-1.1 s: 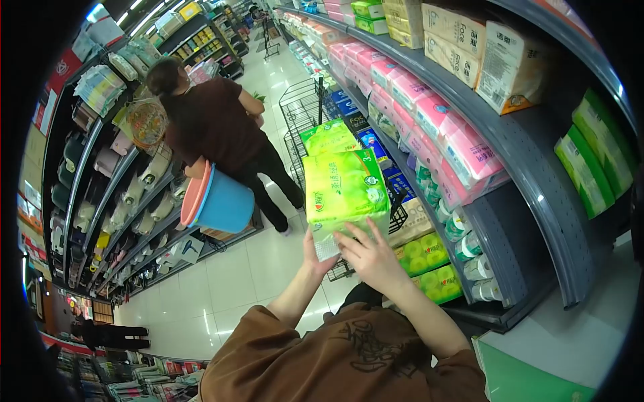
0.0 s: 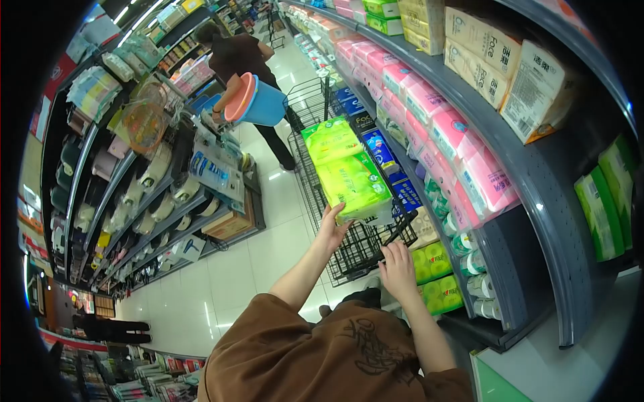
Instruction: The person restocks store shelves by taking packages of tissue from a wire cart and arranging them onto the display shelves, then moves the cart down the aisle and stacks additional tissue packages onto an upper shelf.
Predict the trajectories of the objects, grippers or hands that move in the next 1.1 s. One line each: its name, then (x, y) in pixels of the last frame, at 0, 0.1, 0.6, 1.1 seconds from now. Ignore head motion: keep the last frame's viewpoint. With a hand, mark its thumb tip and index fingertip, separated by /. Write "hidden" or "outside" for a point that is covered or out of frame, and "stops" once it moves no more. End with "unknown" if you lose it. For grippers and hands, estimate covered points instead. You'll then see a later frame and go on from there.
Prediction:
green tissue package: (355, 188) (350, 177) (332, 137) (332, 132)
left hand: (343, 205)/(338, 198) (338, 193)/(335, 187) (336, 163)/(322, 156) (393, 257)/(401, 230)
right hand: (381, 265)/(384, 249) (382, 263)/(384, 248) (380, 261)/(382, 244) (588, 244)/(601, 242)

